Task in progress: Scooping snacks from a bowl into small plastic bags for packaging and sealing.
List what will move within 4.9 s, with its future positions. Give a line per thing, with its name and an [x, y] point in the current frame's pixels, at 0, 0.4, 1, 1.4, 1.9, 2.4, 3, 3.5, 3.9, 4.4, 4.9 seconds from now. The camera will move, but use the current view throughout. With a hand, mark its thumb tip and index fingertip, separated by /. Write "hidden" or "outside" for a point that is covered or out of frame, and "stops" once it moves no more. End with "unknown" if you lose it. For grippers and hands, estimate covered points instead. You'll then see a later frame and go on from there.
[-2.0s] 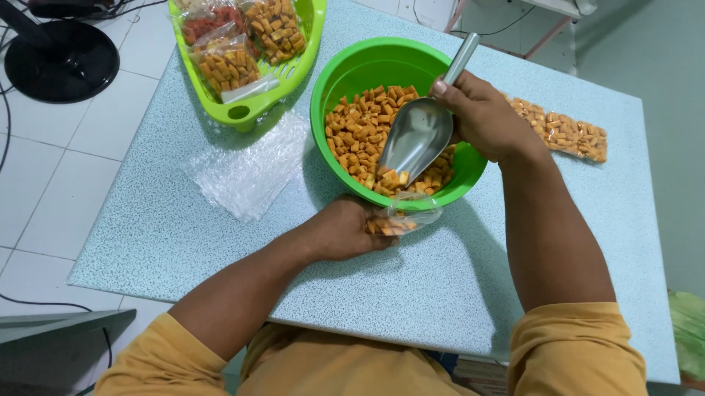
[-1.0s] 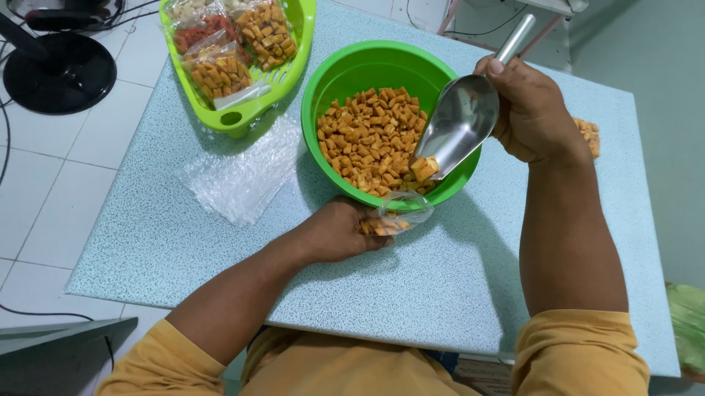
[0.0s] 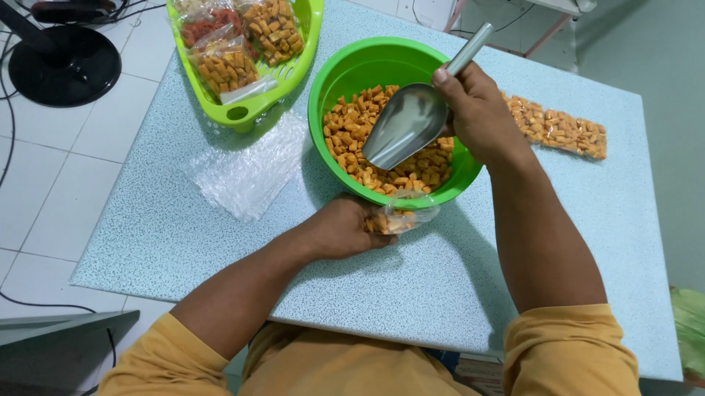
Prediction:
metal scoop: [418, 116] [408, 121] [408, 129] [416, 130] [472, 109] [435, 105] [394, 128] [391, 133] [405, 128] [484, 136] [461, 124]
small clear plastic bag of snacks: [397, 217] [396, 218] [397, 218] [397, 217] [398, 217] [398, 218] [398, 221] [400, 223] [399, 222] [398, 222] [401, 233]
left hand: [392, 244]/[392, 225] [392, 243]/[391, 225] [393, 244]/[391, 223] [392, 243]/[388, 228] [393, 244]/[393, 222] [392, 244]/[392, 222] [392, 247]/[392, 222] [390, 246]/[391, 224] [391, 246]/[392, 222] [398, 245]/[403, 195] [403, 263]/[402, 250]
right hand: [437, 74]/[434, 81] [424, 78]/[424, 84] [416, 91]/[417, 97] [428, 87]/[426, 97] [498, 59]/[484, 75] [461, 61]/[458, 74] [405, 89]/[408, 93] [404, 94]/[405, 101] [418, 87]/[420, 96] [518, 93]/[501, 92] [482, 84]/[478, 88]

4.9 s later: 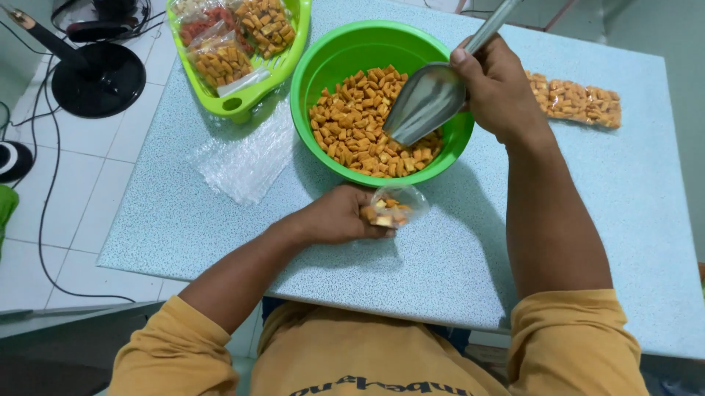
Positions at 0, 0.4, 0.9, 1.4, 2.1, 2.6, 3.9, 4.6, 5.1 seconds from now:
metal scoop: [436, 93] [441, 121] [467, 118] [508, 115] [434, 119] [427, 113] stops
small clear plastic bag of snacks: [390, 209] [403, 207] [427, 221] [419, 215] [417, 208] [409, 197] [405, 194] [401, 186] [416, 197]
left hand: [391, 237]/[392, 226] [403, 231]/[410, 199] [431, 251]/[434, 234] [422, 241]/[417, 230] [421, 235]/[421, 219] [423, 220]/[413, 183] [416, 217]/[417, 187] [422, 209]/[414, 195] [424, 221]/[428, 204]
right hand: [457, 51]/[456, 56] [459, 78]/[454, 85] [494, 74]/[491, 88] [551, 60]/[539, 69] [459, 128]/[458, 111] [448, 132]/[450, 109] [448, 185]/[440, 161] [429, 196]/[427, 189] [469, 195]/[466, 186]

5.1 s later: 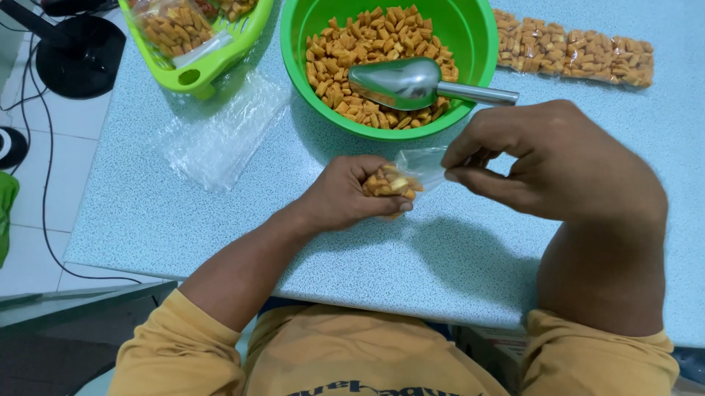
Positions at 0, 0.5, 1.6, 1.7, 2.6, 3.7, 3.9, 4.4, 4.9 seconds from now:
small clear plastic bag of snacks: [397, 181] [403, 202] [392, 177] [391, 176] [398, 186] [398, 195] [399, 198] [397, 197] [405, 197]
left hand: [408, 208]/[413, 188] [409, 231]/[411, 210] [404, 202]/[408, 178] [404, 199]/[401, 181] [404, 213]/[409, 193] [405, 224]/[416, 187] [413, 227]/[417, 208] [410, 228]/[422, 201] [405, 231]/[417, 216]
right hand: [456, 179]/[451, 169] [445, 178]/[423, 137] [424, 166]/[425, 151] [434, 170]/[430, 160] [453, 178]/[449, 136] [406, 167]/[400, 152] [400, 171]/[396, 156] [405, 170]/[402, 156] [427, 163]/[422, 147]

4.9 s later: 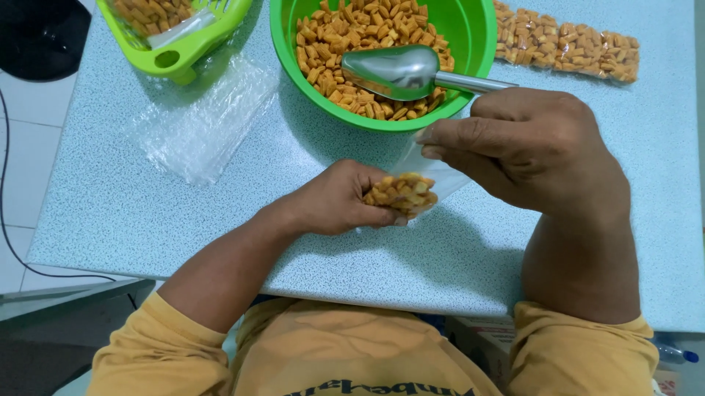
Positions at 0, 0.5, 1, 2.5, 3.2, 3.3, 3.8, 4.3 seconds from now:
small clear plastic bag of snacks: [404, 190] [410, 188] [406, 192] [409, 197] [410, 197] [408, 196] [400, 181] [372, 160]
left hand: [402, 225]/[414, 209] [404, 231]/[423, 193] [412, 220]/[424, 196] [410, 218]/[432, 199] [405, 235]/[425, 206] [408, 241]/[430, 194] [406, 212]/[418, 181] [397, 185]/[405, 157]
right hand: [431, 155]/[427, 138] [427, 156]/[424, 140] [420, 160]/[414, 148] [417, 159]/[416, 151] [429, 157]/[424, 142] [420, 164]/[417, 152] [457, 122]/[460, 105] [389, 154]/[384, 152]

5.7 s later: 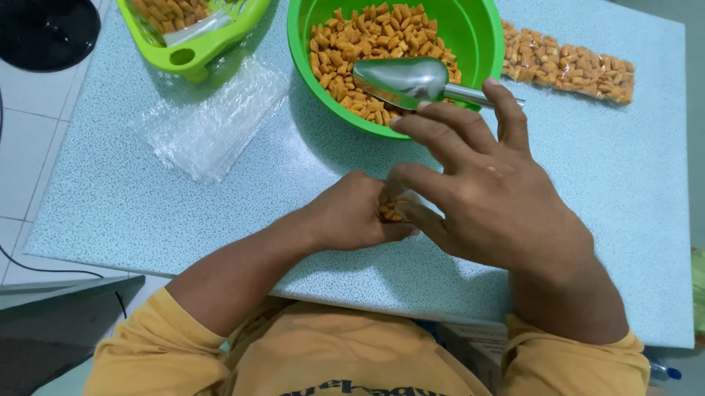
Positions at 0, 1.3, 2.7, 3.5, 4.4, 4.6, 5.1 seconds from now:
small clear plastic bag of snacks: [392, 209] [401, 200] [450, 215] [462, 203] [456, 223] [455, 221] [448, 228]
left hand: [414, 230]/[395, 221] [414, 228]/[424, 203] [448, 187]/[456, 178] [439, 236]/[447, 235] [439, 193]/[440, 209] [439, 193]/[437, 208] [457, 227]/[469, 193]
right hand: [393, 194]/[401, 178] [422, 136]/[424, 131] [476, 203]/[464, 199] [474, 246]/[467, 239] [499, 208]/[493, 211] [484, 233]/[487, 214] [417, 268]/[453, 204]

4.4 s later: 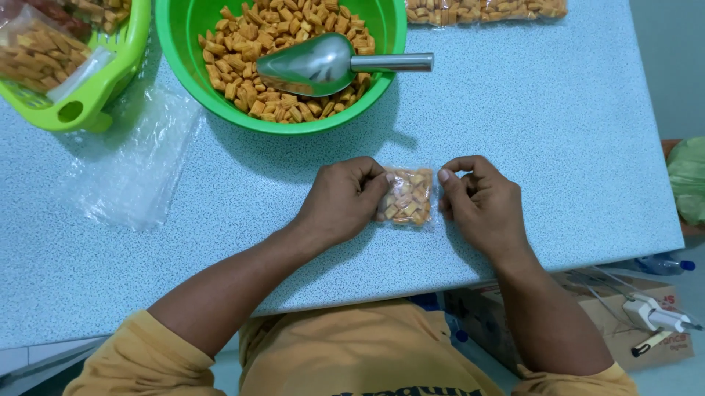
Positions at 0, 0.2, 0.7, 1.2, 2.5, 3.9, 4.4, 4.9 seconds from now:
small clear plastic bag of snacks: [408, 197] [404, 196] [398, 206] [403, 209] [402, 178] [559, 58] outside outside
left hand: [380, 173]/[386, 188] [380, 173]/[384, 188] [401, 205]/[404, 167] [384, 219]/[409, 169] [394, 197]/[394, 171] [394, 167]/[393, 157] [404, 162]/[404, 153] [395, 167]/[395, 156]
right hand: [447, 170]/[443, 173] [430, 202]/[430, 182] [383, 252]/[400, 178] [399, 233]/[411, 174] [403, 181]/[402, 177] [578, 15]/[564, 52] outside outside

